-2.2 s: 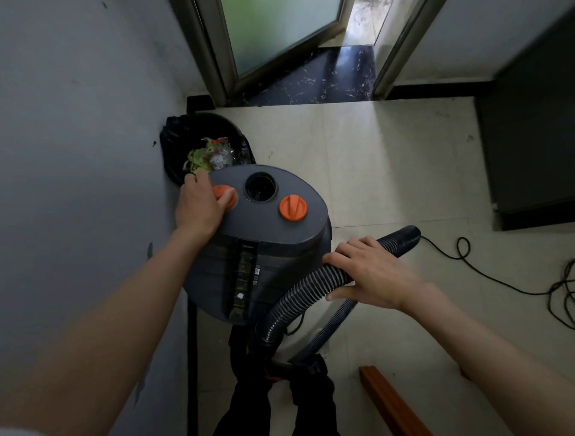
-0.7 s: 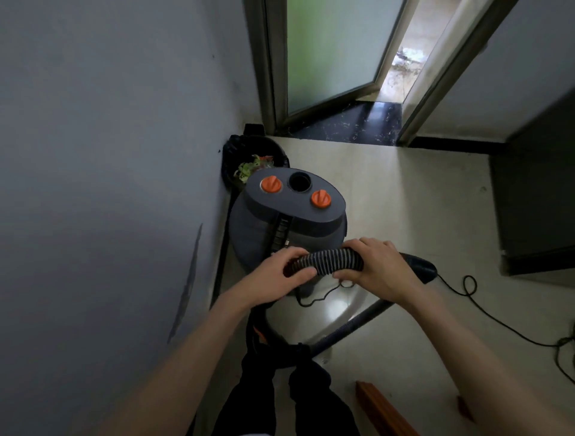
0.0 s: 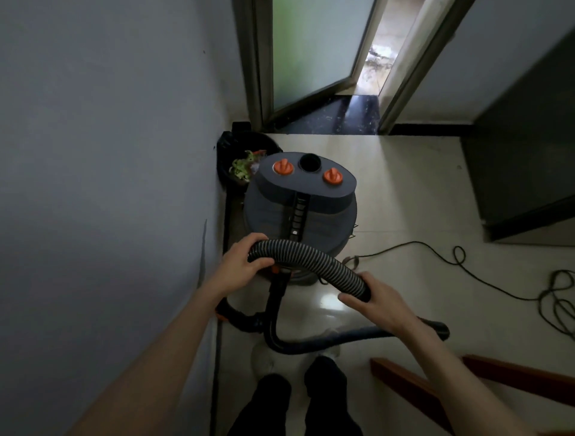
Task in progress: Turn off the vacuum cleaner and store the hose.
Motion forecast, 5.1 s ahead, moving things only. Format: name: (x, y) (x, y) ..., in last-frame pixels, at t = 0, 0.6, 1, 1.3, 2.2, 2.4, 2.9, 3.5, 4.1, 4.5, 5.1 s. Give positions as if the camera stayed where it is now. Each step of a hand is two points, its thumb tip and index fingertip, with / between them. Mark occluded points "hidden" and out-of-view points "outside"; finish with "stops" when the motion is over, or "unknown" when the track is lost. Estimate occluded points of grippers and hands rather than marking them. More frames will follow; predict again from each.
black ribbed vacuum hose: (310, 258) (295, 285) (296, 286) (294, 279) (292, 272) (295, 269) (301, 271) (284, 264) (286, 264) (304, 275) (304, 275)
left hand: (272, 260)/(270, 242) (272, 293)/(272, 265) (246, 278)/(247, 256) (273, 280)/(271, 259) (280, 271)/(271, 266) (278, 270)/(274, 261) (235, 266)/(225, 239) (215, 272)/(203, 265) (225, 294)/(215, 285) (259, 308)/(253, 285) (457, 372)/(446, 322)
right hand: (338, 295)/(347, 281) (303, 294)/(311, 280) (320, 305)/(327, 296) (298, 288)/(306, 283) (299, 276)/(309, 268) (301, 273)/(313, 266) (294, 290)/(302, 282) (273, 297)/(280, 287) (276, 301)/(280, 293) (297, 309)/(309, 290) (532, 371)/(554, 327)

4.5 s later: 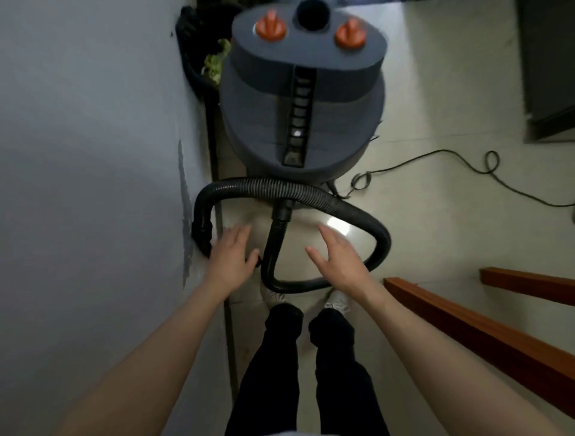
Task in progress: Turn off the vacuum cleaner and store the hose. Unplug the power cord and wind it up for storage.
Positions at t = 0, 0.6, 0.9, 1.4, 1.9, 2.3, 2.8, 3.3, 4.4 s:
black power cord with plug: (490, 168) (490, 168) (490, 168) (490, 168) (490, 168) (490, 168) (490, 168) (490, 168) outside
left hand: (257, 246)/(247, 218) outside/(571, 260) outside outside outside outside outside outside outside
right hand: (306, 244)/(319, 219) outside outside outside outside outside outside outside outside

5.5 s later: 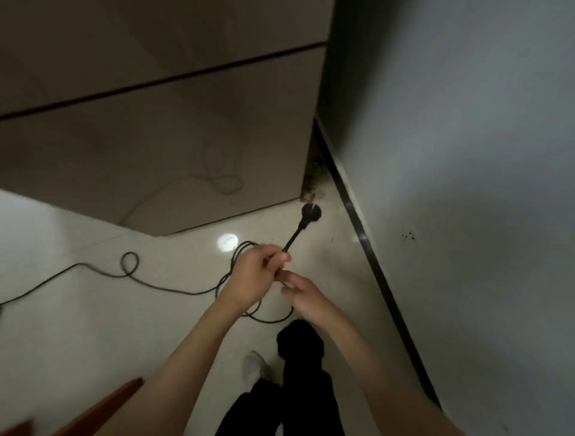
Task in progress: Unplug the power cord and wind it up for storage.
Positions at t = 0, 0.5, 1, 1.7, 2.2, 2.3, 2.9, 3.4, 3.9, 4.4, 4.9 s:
black power cord with plug: (247, 270) (145, 256) (46, 264) outside outside outside outside outside outside outside outside
right hand: (282, 288)/(269, 277) outside unknown

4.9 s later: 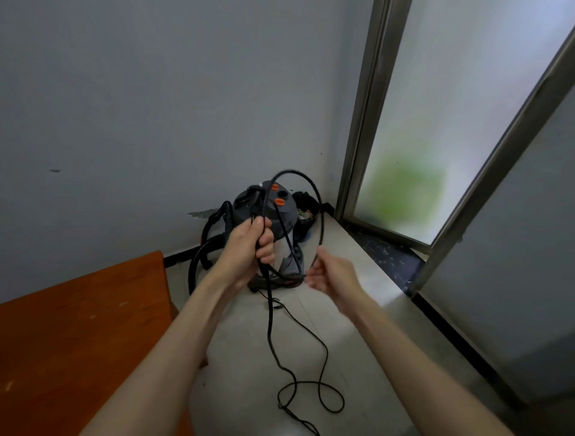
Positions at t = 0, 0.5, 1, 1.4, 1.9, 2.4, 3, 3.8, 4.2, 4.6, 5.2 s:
black power cord with plug: (279, 247) (249, 204) (262, 243) (291, 264) (277, 254) (283, 249) (262, 202) (302, 272) (282, 275) (280, 260) (249, 239)
left hand: (262, 218)/(272, 226) (227, 148)/(233, 149) (254, 226)/(263, 234) (278, 256)/(290, 264) (260, 230)/(278, 232) (277, 212)/(284, 223) (250, 130)/(262, 140) (297, 248)/(306, 255) (283, 247)/(285, 247) (279, 235)/(282, 236) (232, 200)/(232, 205)
right hand: (314, 249)/(309, 265) (306, 318)/(308, 323) (324, 245)/(332, 255) (324, 196)/(310, 189) (320, 194)/(315, 183) (337, 223)/(330, 238) (325, 324)/(322, 329) (336, 207)/(323, 204) (307, 239)/(304, 276) (293, 289)/(298, 291) (330, 273)/(330, 290)

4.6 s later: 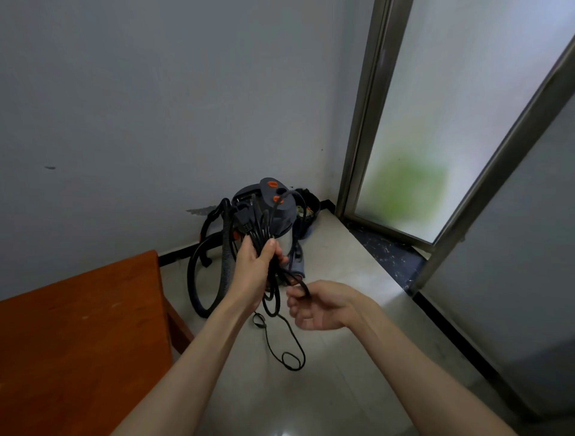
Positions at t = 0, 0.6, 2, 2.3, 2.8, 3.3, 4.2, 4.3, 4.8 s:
black power cord with plug: (271, 265) (239, 242) (299, 260) (272, 216) (238, 149) (218, 157) (263, 168) (259, 165) (234, 154)
left hand: (270, 238)/(273, 240) (221, 201)/(220, 207) (298, 250)/(309, 257) (264, 189)/(272, 193) (217, 108)/(223, 111) (220, 130)/(227, 133) (262, 154)/(266, 161) (254, 147)/(258, 153) (228, 99)/(233, 106)
right hand: (285, 295)/(289, 297) (325, 277)/(325, 295) (331, 206)/(324, 201) (292, 229)/(288, 234) (300, 248)/(299, 249) (304, 207)/(309, 209) (281, 141)/(270, 149) (285, 151)/(276, 156) (272, 225)/(272, 232)

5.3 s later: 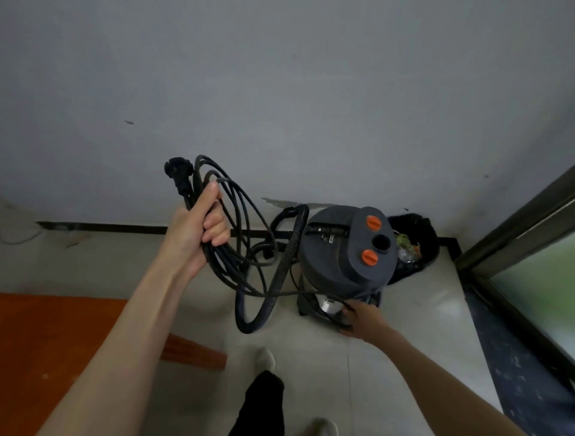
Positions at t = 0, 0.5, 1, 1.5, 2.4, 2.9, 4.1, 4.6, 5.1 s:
black power cord with plug: (229, 234) (245, 217) (243, 225) (231, 260) (224, 249) (236, 237) (264, 226) (268, 230) (265, 232)
left hand: (217, 182)/(223, 199) (254, 213)/(261, 221) (250, 226)/(242, 237) (236, 243)/(231, 247) (228, 237)/(229, 240) (243, 228)/(249, 235) (280, 222)/(282, 216) (283, 230)/(281, 225) (270, 226)/(274, 224)
right hand: (343, 315)/(344, 312) (293, 217)/(287, 221) (296, 262)/(291, 263) (284, 267)/(279, 269) (250, 267)/(247, 266) (249, 253)/(245, 250) (295, 212)/(295, 211) (298, 227)/(302, 227) (272, 240)/(268, 233)

